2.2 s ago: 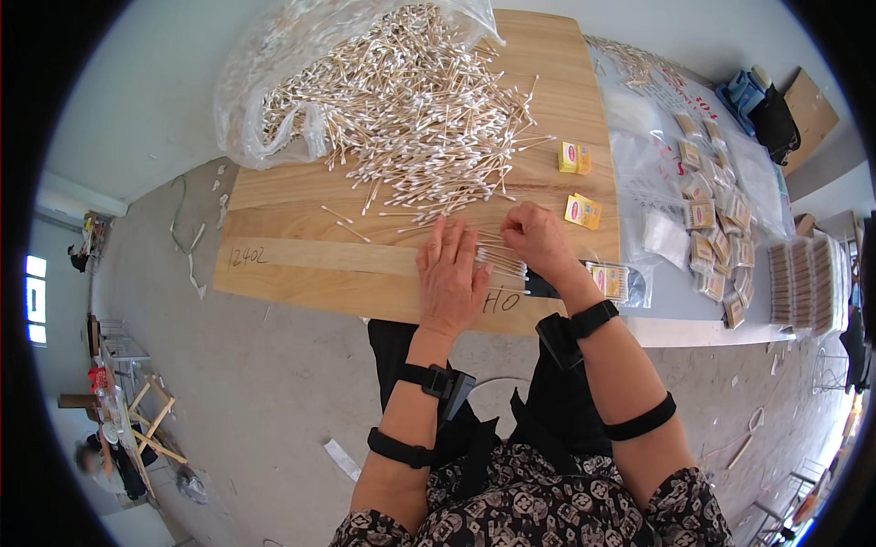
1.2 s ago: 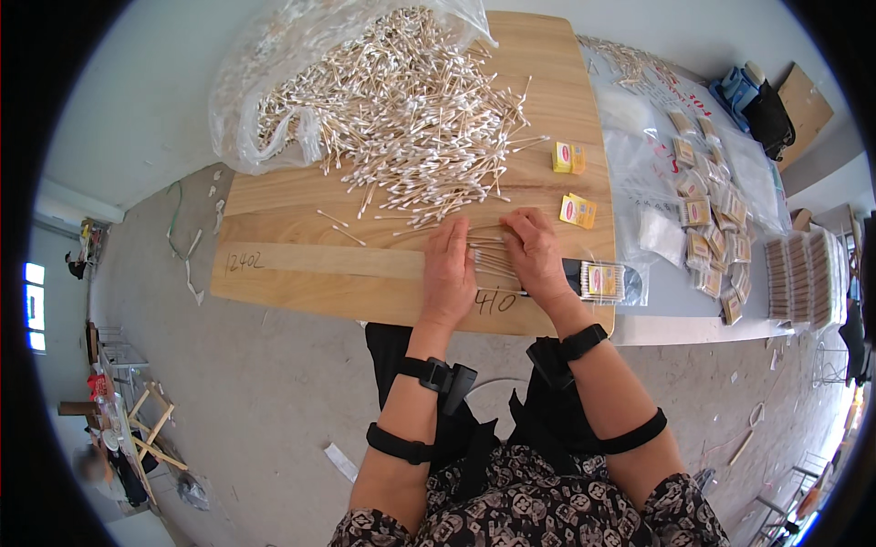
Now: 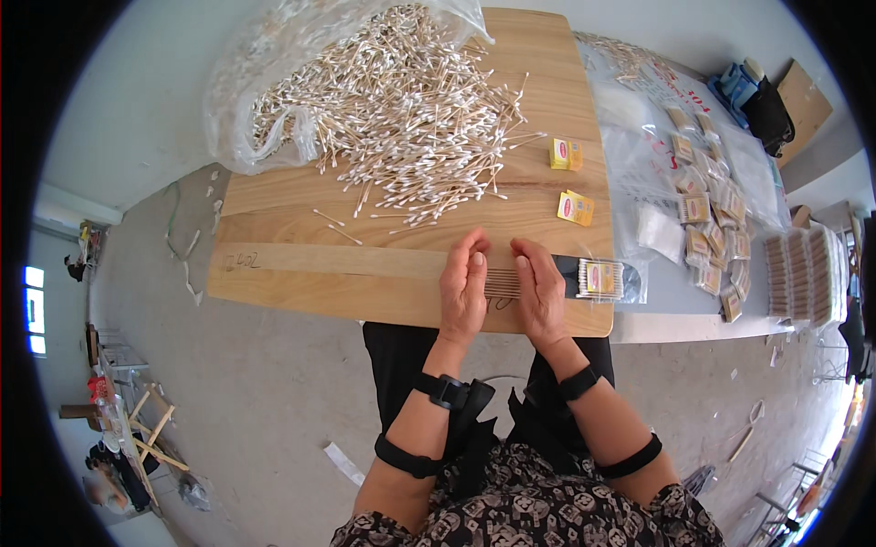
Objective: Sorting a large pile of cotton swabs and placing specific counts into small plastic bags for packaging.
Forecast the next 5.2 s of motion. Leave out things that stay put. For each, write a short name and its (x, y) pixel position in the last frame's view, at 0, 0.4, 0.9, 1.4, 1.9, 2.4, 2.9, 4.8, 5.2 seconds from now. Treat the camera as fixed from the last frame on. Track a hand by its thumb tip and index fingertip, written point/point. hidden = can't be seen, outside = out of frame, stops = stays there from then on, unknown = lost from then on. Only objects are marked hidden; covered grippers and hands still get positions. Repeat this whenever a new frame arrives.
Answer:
bunch of cotton swabs: (501, 282) (496, 284) (497, 283) (497, 283) (497, 283) (497, 283) (500, 279) (512, 284) (552, 274)
left hand: (476, 250)/(477, 229) (405, 238)/(398, 217) (450, 253)/(451, 243) (460, 252)/(459, 245) (425, 225)/(423, 225) (451, 247)/(453, 243) (472, 251)/(476, 249) (522, 326)/(501, 271) (553, 319)/(540, 263)
right hand: (520, 253)/(517, 239) (523, 257)/(521, 245) (519, 260)/(520, 245) (515, 244)/(514, 241) (513, 253)/(514, 251) (511, 255)/(511, 252) (511, 260)/(515, 257) (517, 334)/(522, 267) (575, 309)/(610, 255)

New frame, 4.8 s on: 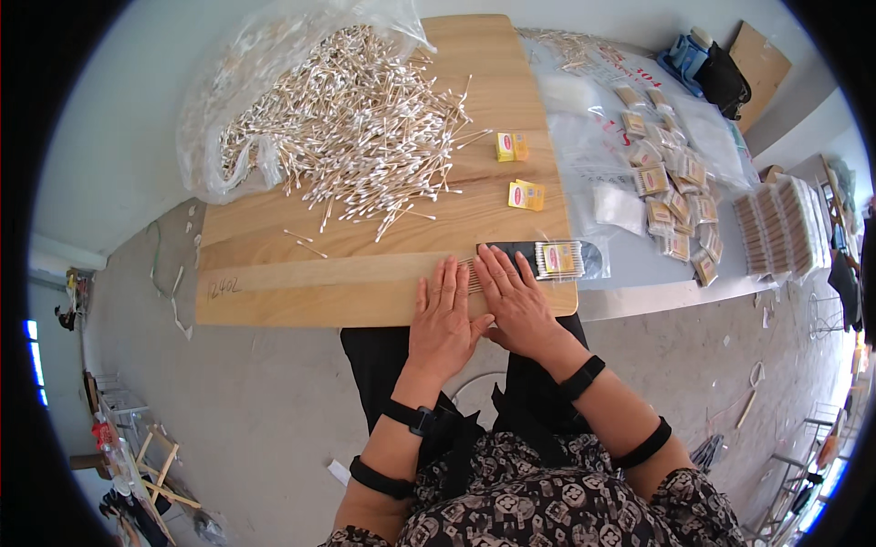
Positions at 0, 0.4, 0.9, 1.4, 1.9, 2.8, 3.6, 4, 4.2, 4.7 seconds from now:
bunch of cotton swabs: (474, 276) (511, 261) (532, 260) (537, 258) (563, 257) stops
bunch of cotton swabs: hidden hidden hidden hidden hidden (406, 224) (442, 233) (447, 234) stops
single cotton swab: hidden hidden hidden hidden hidden hidden (532, 323) (520, 326) (515, 328) (509, 320)
left hand: (490, 316)/(463, 266) (520, 306)/(500, 254) (535, 282)/(512, 236) (520, 243)/(504, 216) (511, 235)/(515, 216) (405, 270)/(398, 249) (436, 264)/(424, 228) stops
right hand: (488, 326)/(482, 259) (541, 293)/(568, 236) (576, 265)/(598, 234) (577, 239)/(573, 242) (576, 240)/(571, 242) (418, 215)/(410, 208) (532, 304)/(525, 284) (531, 356)/(523, 342) (538, 361)/(531, 342) (520, 341)/(508, 318)

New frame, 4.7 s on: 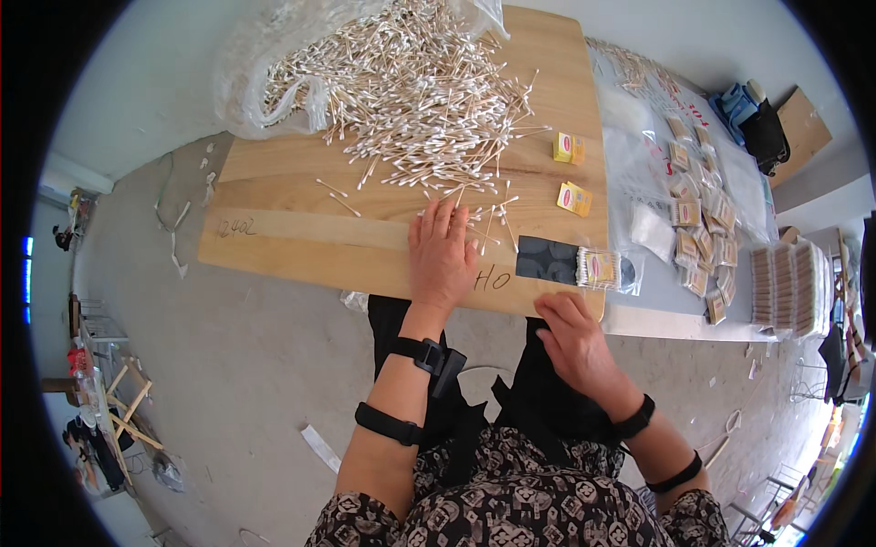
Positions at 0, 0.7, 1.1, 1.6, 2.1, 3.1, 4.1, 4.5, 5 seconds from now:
bunch of cotton swabs: (489, 222) (482, 211) (486, 224) (485, 241) (485, 241) (488, 257) stops
left hand: (469, 244)/(461, 209) (463, 224)/(457, 194) (461, 223)/(455, 192) (458, 221)/(451, 190) (457, 223)/(449, 192) (443, 233)/(441, 214) (436, 231)/(438, 211) (451, 237)/(461, 218) (448, 237)/(455, 219)
right hand: (541, 339)/(536, 314) (513, 229)/(507, 197) (518, 235)/(523, 228) (499, 223)/(509, 221) (512, 243)/(518, 238) (489, 218)/(490, 212) (501, 233)/(502, 231) (511, 219)/(511, 215) (500, 264)/(503, 257)

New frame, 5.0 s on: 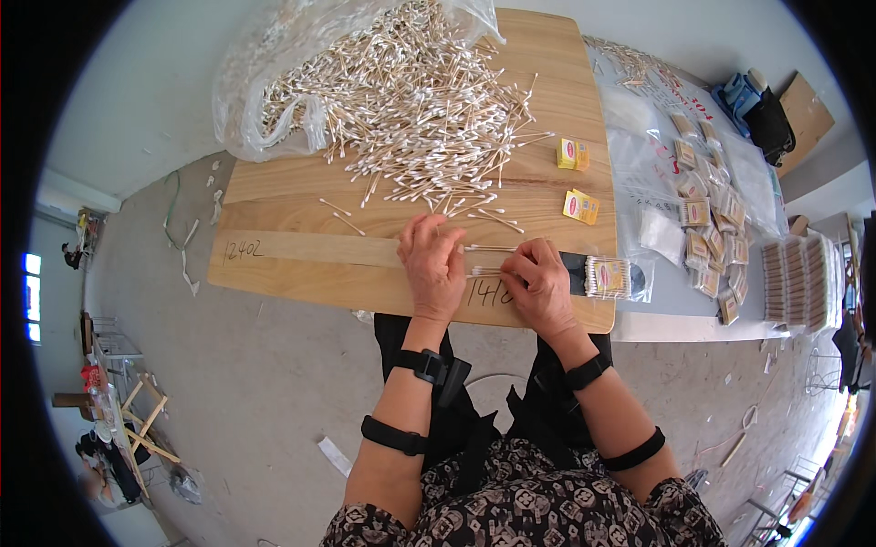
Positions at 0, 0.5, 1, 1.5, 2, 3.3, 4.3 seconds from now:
left hand: (453, 252)/(460, 234) (508, 300)/(490, 248) unknown
right hand: (507, 277)/(510, 270) (530, 272)/(531, 262) (520, 273)/(520, 266) (520, 263)/(524, 262) (520, 263)/(522, 260) (514, 269)/(516, 266) (513, 269)/(515, 264)

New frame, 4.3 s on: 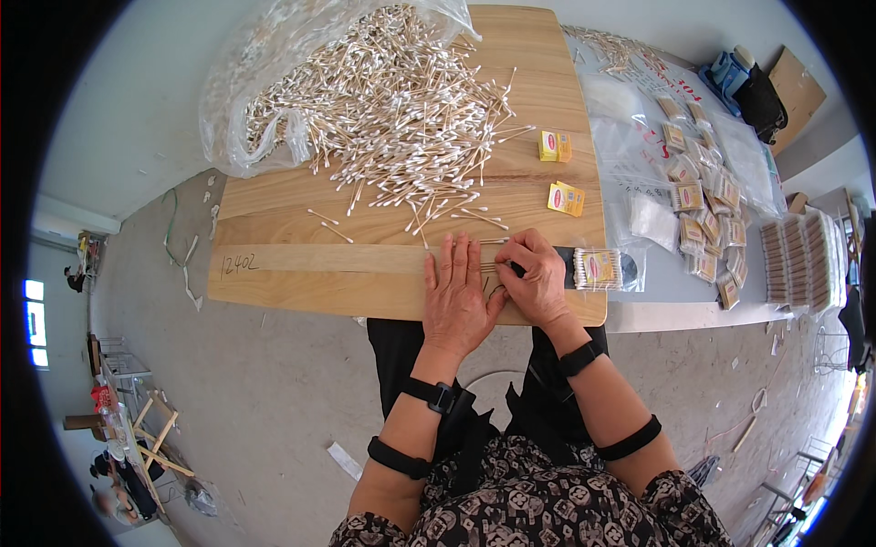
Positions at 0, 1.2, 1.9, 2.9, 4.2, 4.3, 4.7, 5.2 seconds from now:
right hand: (502, 266)/(504, 261) (497, 236)/(498, 226) (476, 214)/(476, 208) (462, 210)/(459, 210) (492, 231)/(488, 227) (511, 220)/(508, 213) (534, 236)/(520, 222) (543, 231)/(527, 216)

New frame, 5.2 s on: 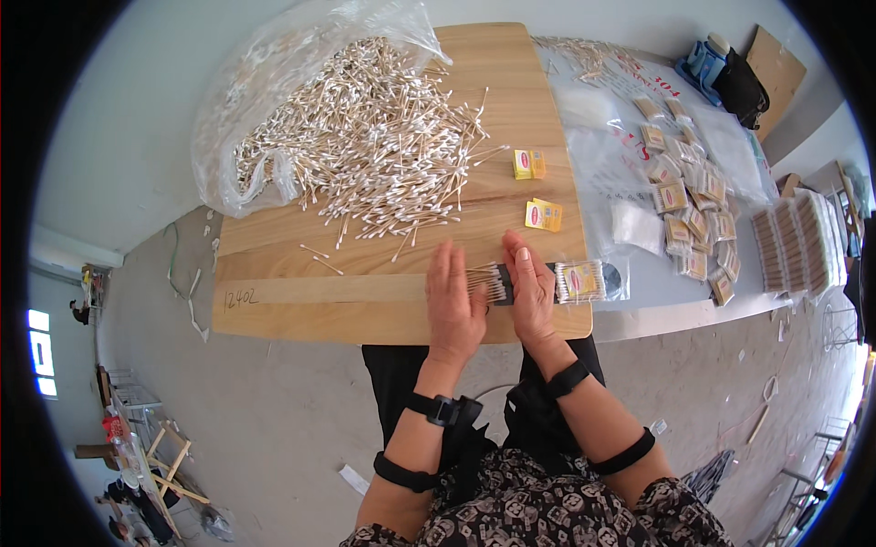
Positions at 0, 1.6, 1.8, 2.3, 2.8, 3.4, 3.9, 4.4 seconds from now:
bunch of cotton swabs: (482, 283) (491, 285) (493, 286) (492, 285) (499, 279) (543, 280) stops
left hand: (482, 283)/(452, 247) (500, 308)/(479, 266) (502, 309)/(480, 266) unknown
right hand: (522, 249)/(508, 235) (508, 301)/(499, 269) (507, 303)/(497, 268) (495, 317)/(498, 269) (507, 326)/(518, 259) (562, 309)/(580, 259) (612, 261)/(598, 260) (588, 262)/(575, 264)

